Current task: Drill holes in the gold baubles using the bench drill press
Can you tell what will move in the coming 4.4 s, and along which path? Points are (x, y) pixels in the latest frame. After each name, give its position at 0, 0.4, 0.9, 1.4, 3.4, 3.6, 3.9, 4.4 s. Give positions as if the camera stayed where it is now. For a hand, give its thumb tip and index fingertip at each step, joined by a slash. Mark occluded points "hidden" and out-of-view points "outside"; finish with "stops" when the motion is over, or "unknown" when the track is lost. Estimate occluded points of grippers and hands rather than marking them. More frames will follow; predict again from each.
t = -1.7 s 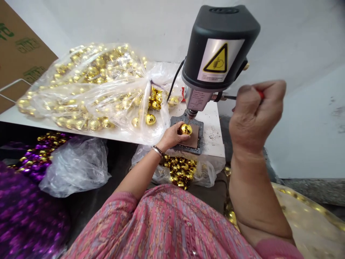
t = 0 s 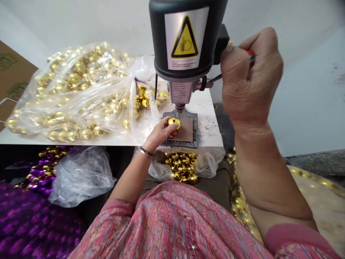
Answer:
gold faceted bauble: hidden hidden hidden hidden hidden hidden (134, 105) (154, 121)
drill press lever with red knob: (248, 58) (251, 23) (251, 22) (254, 31) hidden (244, 63) (244, 66) (247, 65)
left hand: (177, 124)/(176, 121) (176, 130)/(173, 119) (179, 126)/(176, 121) (183, 131)/(181, 120) (163, 131)/(163, 124) (144, 115)/(149, 110) (137, 116)/(137, 110) (155, 119)/(157, 116)
right hand: (219, 49)/(241, 60) (241, 11)/(242, 21) outside/(239, 22) (243, 10)/(239, 35) unknown

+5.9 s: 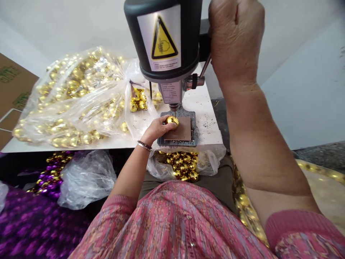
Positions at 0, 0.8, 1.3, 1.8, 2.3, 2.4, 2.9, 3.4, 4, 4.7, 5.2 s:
gold faceted bauble: hidden hidden hidden hidden hidden hidden hidden (144, 120) (143, 121) (155, 126) (168, 123)
drill press lever with red knob: (234, 16) (237, 40) (218, 102) (211, 113) (215, 100) (226, 67) (230, 71) (225, 76) (223, 76) (235, 27) (234, 20)
left hand: (176, 124)/(175, 123) (181, 129)/(177, 116) (181, 129)/(178, 116) (181, 130)/(179, 116) (182, 129)/(180, 121) (181, 132)/(178, 124) (154, 126)/(154, 119) (134, 123)/(136, 125) (144, 124)/(144, 116) (148, 121)/(153, 115) (172, 126)/(169, 121)
right hand: outside/(214, 14) (203, 30)/(225, 37) (202, 96)/(203, 97) (207, 107)/(205, 105) (217, 92)/(211, 93) (228, 51)/(218, 67) (223, 50)/(222, 66) (218, 60)/(215, 70) (216, 67)/(213, 74) (222, 9)/(227, 31) outside/(220, 16)

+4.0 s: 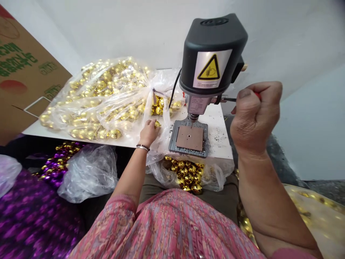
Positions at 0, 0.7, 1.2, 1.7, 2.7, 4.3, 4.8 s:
gold faceted bauble: (156, 124) (170, 131) (181, 130) (189, 132) (191, 132) (175, 169) hidden
drill press lever with red knob: (254, 97) (265, 60) (262, 53) (259, 46) (246, 120) (262, 43) (262, 43)
left hand: (157, 128)/(158, 120) (165, 125)/(168, 120) (185, 134)/(182, 128) (188, 138)/(188, 126) (191, 140)/(192, 128) (177, 176)/(178, 169) (170, 186)/(173, 182)
right hand: (245, 89)/(238, 94) (253, 45)/(255, 61) (251, 33)/(250, 50) (249, 25)/(247, 46) (232, 113)/(229, 115) (282, 86)/(273, 96) (214, 180)/(220, 179)

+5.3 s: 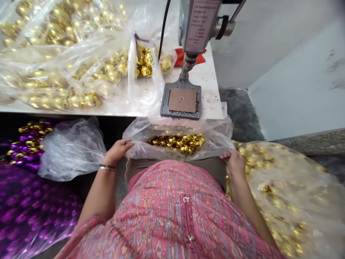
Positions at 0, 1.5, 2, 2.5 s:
left hand: (136, 143)/(135, 146) (145, 143)/(147, 146) unknown
right hand: (219, 144)/(221, 145) (193, 148)/(198, 143) (201, 156)/(203, 153) (190, 148)/(194, 143)

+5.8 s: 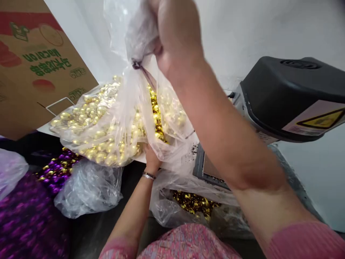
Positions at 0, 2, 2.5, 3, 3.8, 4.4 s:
large tied plastic bag of gold baubles: hidden (123, 121) (124, 118) (116, 114) (126, 113) (130, 113)

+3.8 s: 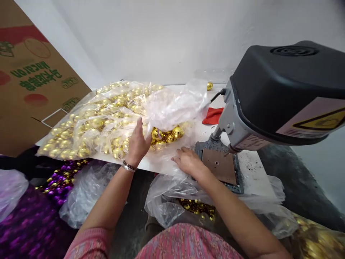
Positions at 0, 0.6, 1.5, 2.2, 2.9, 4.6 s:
gold faceted bauble: hidden hidden hidden (209, 170) (217, 177) (216, 155)
large tied plastic bag of gold baubles: (116, 121) (120, 121) (117, 128) (123, 131) stops
left hand: (150, 136)/(143, 117) (156, 100)/(151, 97) (156, 148)/(149, 136) (217, 181)/(209, 162) (223, 188)/(214, 167) (220, 166)/(216, 150)

